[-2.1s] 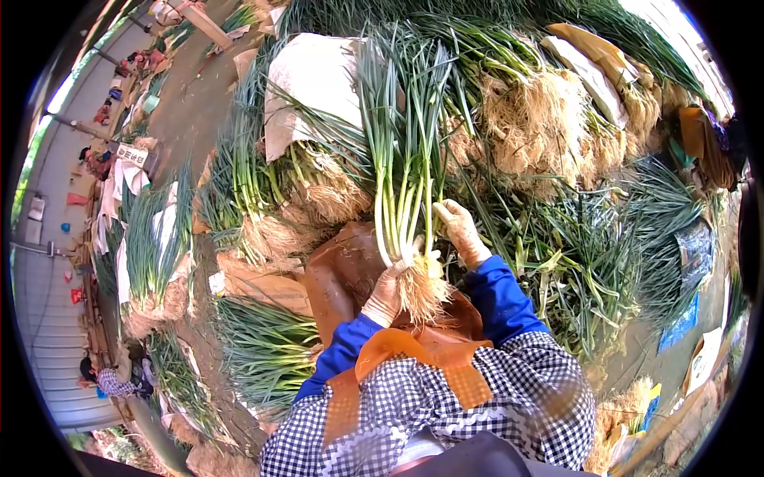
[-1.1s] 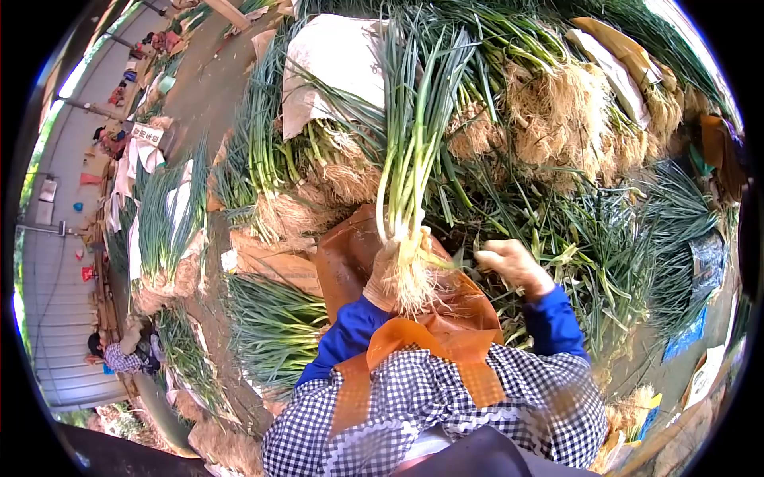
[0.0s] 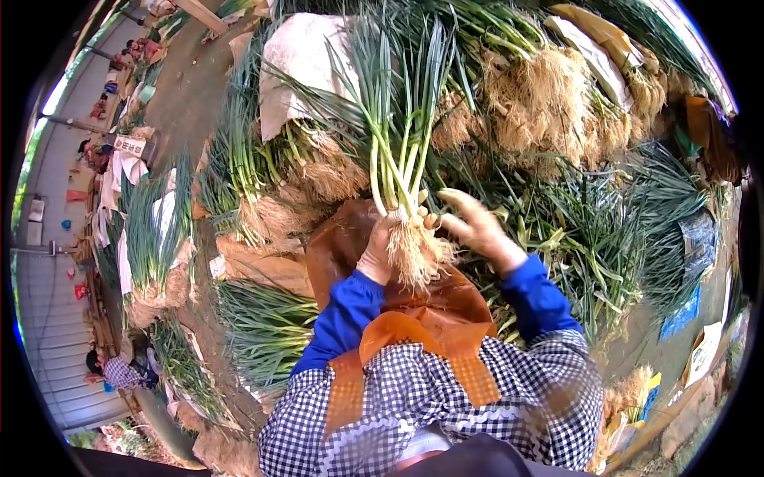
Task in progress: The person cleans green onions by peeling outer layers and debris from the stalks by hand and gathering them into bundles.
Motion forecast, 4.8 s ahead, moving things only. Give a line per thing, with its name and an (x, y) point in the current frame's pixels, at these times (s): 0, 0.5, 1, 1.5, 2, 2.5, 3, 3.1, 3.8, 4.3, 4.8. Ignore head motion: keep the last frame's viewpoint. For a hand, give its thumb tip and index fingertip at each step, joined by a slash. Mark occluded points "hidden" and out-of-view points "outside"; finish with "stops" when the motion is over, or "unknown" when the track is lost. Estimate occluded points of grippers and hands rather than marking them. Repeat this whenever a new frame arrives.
bunch of green onions: (400, 161) (190, 162) (131, 279) (175, 295) (181, 310) (124, 351) (263, 328) (286, 341) (259, 330) hidden hidden
left hand: (401, 214)/(422, 197) (174, 237)/(197, 200) (125, 327)/(133, 300) (163, 336)/(173, 319) (166, 354)/(173, 339) (124, 380)/(121, 365) (303, 317)/(300, 312) (323, 320)/(329, 314) (284, 306)/(279, 304) (442, 220)/(453, 216) (442, 235)/(441, 222)
right hand: (446, 221)/(443, 207) (427, 203)/(422, 190) (192, 227)/(192, 209) (271, 217)/(263, 214) (232, 302)/(232, 293) (369, 182)/(368, 180) (434, 221)/(443, 221) (421, 224)/(425, 226) (509, 110)/(518, 104) (443, 243)/(452, 236) (433, 182)/(439, 187)

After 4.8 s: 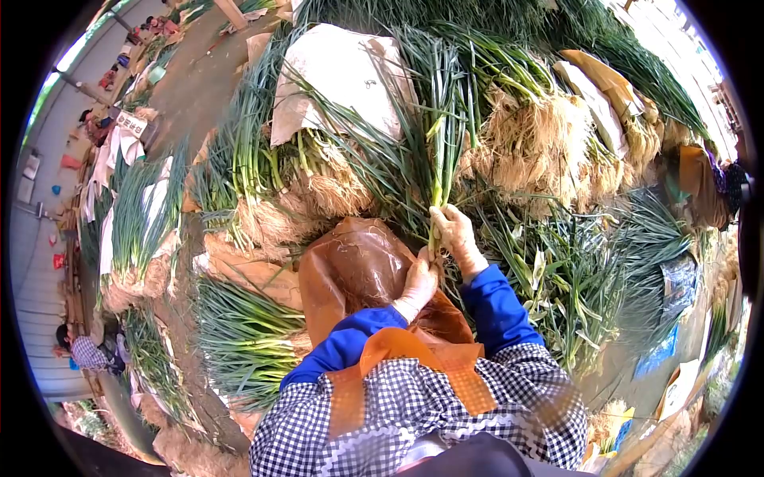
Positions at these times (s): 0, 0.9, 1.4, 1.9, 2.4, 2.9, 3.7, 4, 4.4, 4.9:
bunch of green onions: (442, 167) (432, 164) (433, 169) (430, 165) (436, 167) (436, 173) (426, 159) (427, 156) (344, 116) (391, 172)
left hand: (433, 261)/(434, 249) (426, 245)/(431, 235) (423, 250)/(431, 246) (420, 249)/(423, 257) (424, 249)/(428, 235) (419, 246)/(432, 244) (402, 229)/(421, 231) (409, 240)/(419, 242) (329, 189)/(344, 191) (441, 240)/(440, 235)
right hand: (432, 209)/(436, 215) (470, 226)/(476, 227) (439, 234)/(436, 243) (425, 213)/(432, 223) (435, 252)/(436, 239) (462, 302)/(467, 309) (462, 245)/(466, 243) (415, 241)/(437, 250) (469, 124)/(486, 123) (479, 209)/(472, 211)

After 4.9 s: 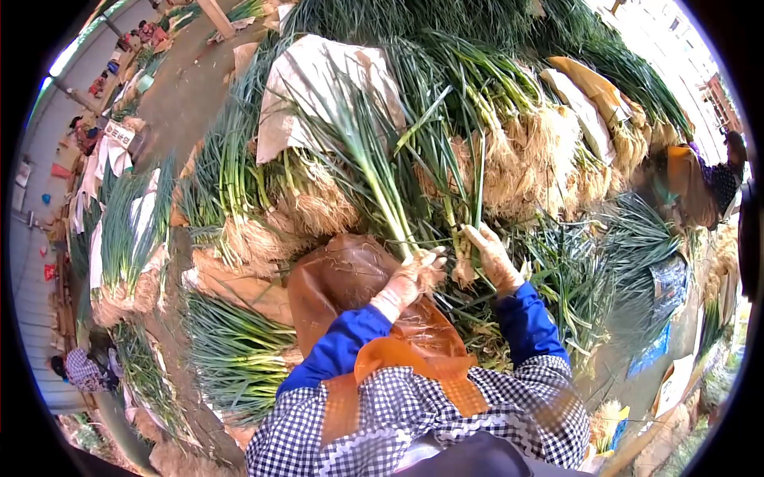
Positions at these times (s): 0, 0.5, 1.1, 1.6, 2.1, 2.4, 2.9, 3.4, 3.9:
bunch of green onions: (380, 191) (401, 194) (401, 197) (397, 194) (398, 195) (392, 194) (400, 190) (396, 189) (403, 191)
left hand: (430, 258)/(429, 253) (429, 266)/(425, 262) (424, 262)/(421, 260) (426, 261)/(418, 257) (421, 266)/(418, 263) (402, 264)/(408, 262) (427, 271)/(419, 268) (422, 267)/(415, 257) (419, 266)/(413, 261)
right hand: (468, 228)/(461, 229) (483, 328)/(494, 320) (480, 298)/(493, 303) (458, 226)/(463, 235) (420, 206)/(409, 217) (421, 242)/(418, 260) (417, 205)/(429, 213) (510, 265)/(513, 280) (432, 300)/(433, 301)

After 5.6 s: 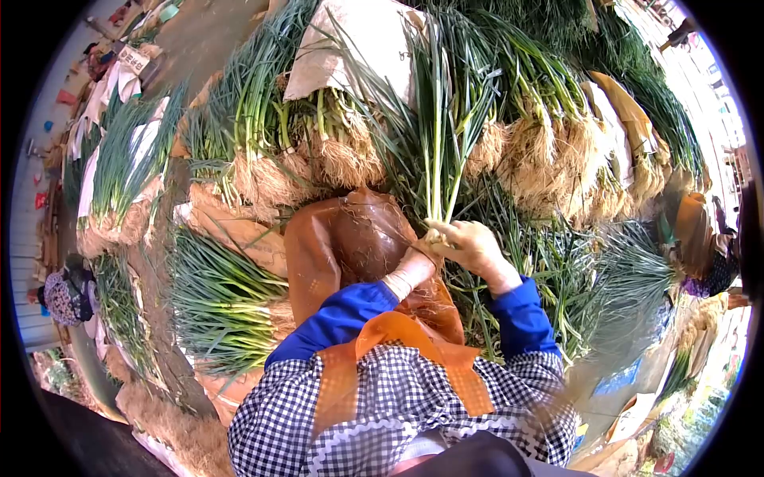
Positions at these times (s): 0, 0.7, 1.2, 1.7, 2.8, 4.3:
left hand: (444, 247)/(446, 233) (428, 200)/(451, 217) (452, 238)/(456, 232) (427, 224)/(438, 214) (428, 222)/(436, 216) (429, 235)/(443, 228)
right hand: (444, 243)/(437, 226) (548, 142)/(557, 142) (472, 226)/(474, 218) (459, 295)/(463, 296) (457, 186)/(457, 188) (472, 287)/(472, 290)

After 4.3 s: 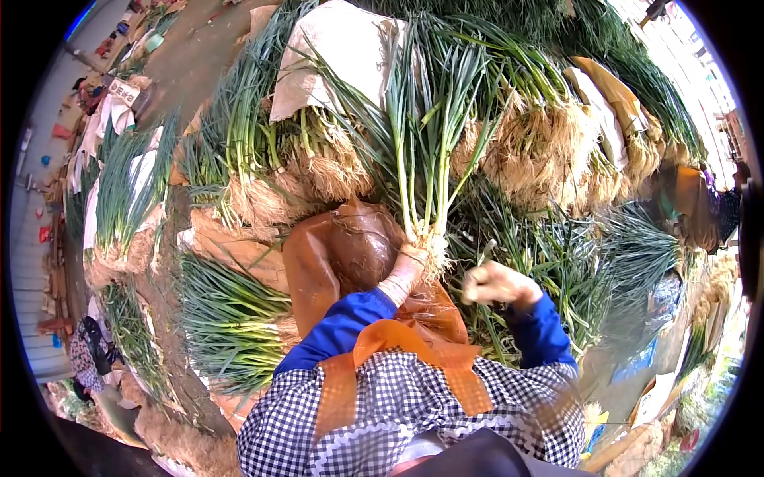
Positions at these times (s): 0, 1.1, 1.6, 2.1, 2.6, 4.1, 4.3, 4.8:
bunch of green onions: (425, 161) (422, 158) (433, 162) (431, 150) (211, 6) (416, 167) (418, 169) (409, 169)
left hand: (422, 240)/(436, 231) (417, 236)/(422, 222) (430, 249)/(432, 237) (421, 242)/(431, 239) (112, 132)/(137, 86) (435, 227)/(434, 219) (436, 230)/(439, 219) (433, 237)/(440, 225)
right hand: (467, 286)/(468, 289) (468, 258)/(472, 250) (454, 235)/(450, 240) (488, 185)/(491, 176) (533, 110)/(544, 112) (490, 303)/(495, 296) (509, 232)/(493, 221) (459, 199)/(462, 208)

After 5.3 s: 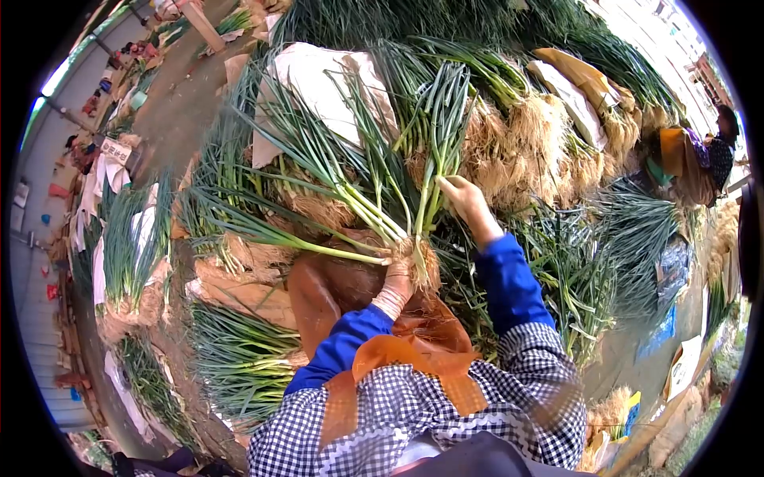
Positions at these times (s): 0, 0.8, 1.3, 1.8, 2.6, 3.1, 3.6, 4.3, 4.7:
left hand: (408, 243)/(415, 238) (417, 244)/(416, 233) (400, 242)/(410, 237) (425, 266)/(419, 246) (422, 264)/(422, 246) (406, 251)/(412, 238) (402, 242)/(405, 233) (410, 252)/(410, 240) (401, 252)/(401, 232)
right hand: (444, 180)/(446, 188) (434, 231)/(442, 230) (444, 204)/(440, 211) (423, 206)/(411, 209) (432, 201)/(420, 211) (418, 218)/(413, 224) (415, 244)/(409, 235) (420, 255)/(415, 252) (446, 248)/(451, 234)

